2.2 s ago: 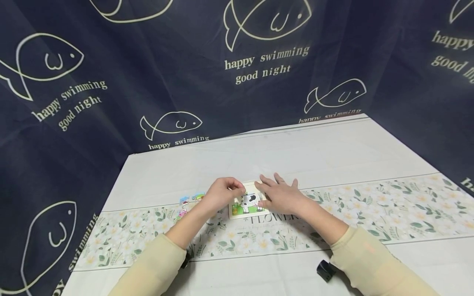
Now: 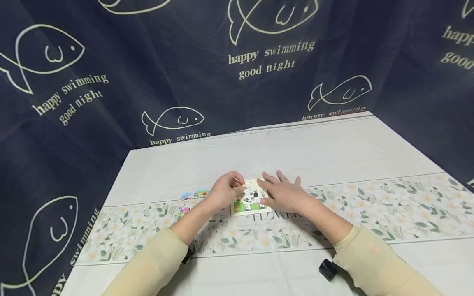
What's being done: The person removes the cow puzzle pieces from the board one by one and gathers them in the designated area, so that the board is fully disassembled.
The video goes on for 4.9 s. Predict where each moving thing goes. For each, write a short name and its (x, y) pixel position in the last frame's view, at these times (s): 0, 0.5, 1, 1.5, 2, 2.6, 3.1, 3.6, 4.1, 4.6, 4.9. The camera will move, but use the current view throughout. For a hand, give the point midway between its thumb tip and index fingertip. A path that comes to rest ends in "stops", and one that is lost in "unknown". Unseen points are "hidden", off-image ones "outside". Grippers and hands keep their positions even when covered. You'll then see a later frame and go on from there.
white cow-body puzzle piece with small patches: (247, 194) (241, 192) (230, 196) (218, 200) (206, 205) (201, 208) stops
left hand: (248, 188) (241, 186) (230, 190) (219, 193) (207, 198) (203, 200) (205, 199) (219, 198) (245, 197) (259, 195) (260, 197)

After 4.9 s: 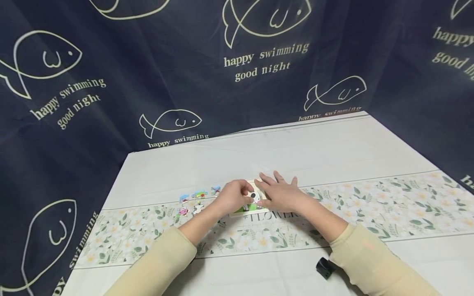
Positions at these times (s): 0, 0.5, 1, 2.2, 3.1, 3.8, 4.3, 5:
cow puzzle piece with large black spot: (254, 196) (255, 195) (253, 195) (230, 193) (215, 204) (213, 206) hidden hidden
left hand: (258, 197) (258, 197) (256, 193) (230, 190) (216, 202) (213, 200) (221, 199) (236, 204)

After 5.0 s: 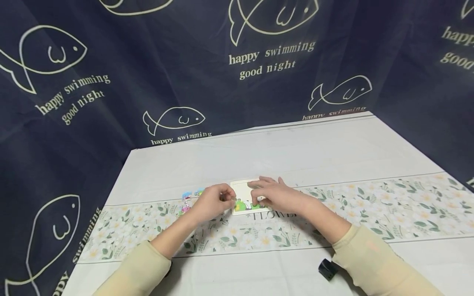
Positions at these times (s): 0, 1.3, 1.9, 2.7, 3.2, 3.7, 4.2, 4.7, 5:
green and yellow corner puzzle piece: (239, 206) (239, 204) (239, 204) (218, 206) (200, 211) (186, 220) (183, 224) stops
left hand: (239, 202) (245, 206) (243, 199) (221, 200) (202, 205) (190, 214) (187, 219) (188, 215) (196, 213)

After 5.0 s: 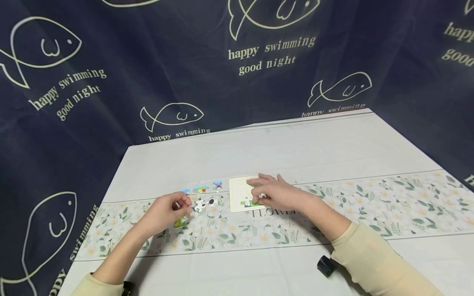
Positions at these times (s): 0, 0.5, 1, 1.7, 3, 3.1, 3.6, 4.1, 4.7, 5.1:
cow legs and grass edge puzzle piece: (249, 202) (249, 202) (249, 202) (249, 202) (251, 202) (251, 202) (250, 201) (240, 199) (217, 201) (204, 212)
left hand: (194, 210) (219, 204) (240, 200) (253, 202) (251, 204) (251, 204) (249, 199) (239, 196) (217, 201) (204, 210)

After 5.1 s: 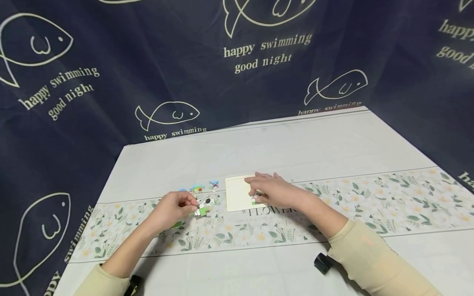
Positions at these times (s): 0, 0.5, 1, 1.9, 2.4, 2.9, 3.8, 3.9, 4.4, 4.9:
cow legs and grass edge puzzle piece: (201, 211) (196, 218) stops
left hand: (200, 209) (196, 216) (195, 216) (199, 209) (209, 209) (232, 201) (259, 196) stops

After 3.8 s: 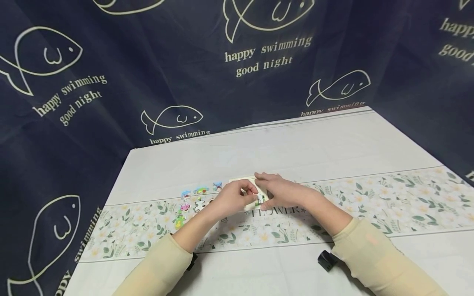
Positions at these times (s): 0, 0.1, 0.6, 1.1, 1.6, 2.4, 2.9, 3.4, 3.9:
cow hind leg corner puzzle piece: (260, 200) (260, 200) (260, 199) (260, 200) (259, 198) (241, 197) (226, 202) (217, 211) (216, 214)
left hand: (261, 197) (261, 198) (261, 202) (260, 199) (260, 198) (241, 195) (226, 203) (217, 211) (217, 213)

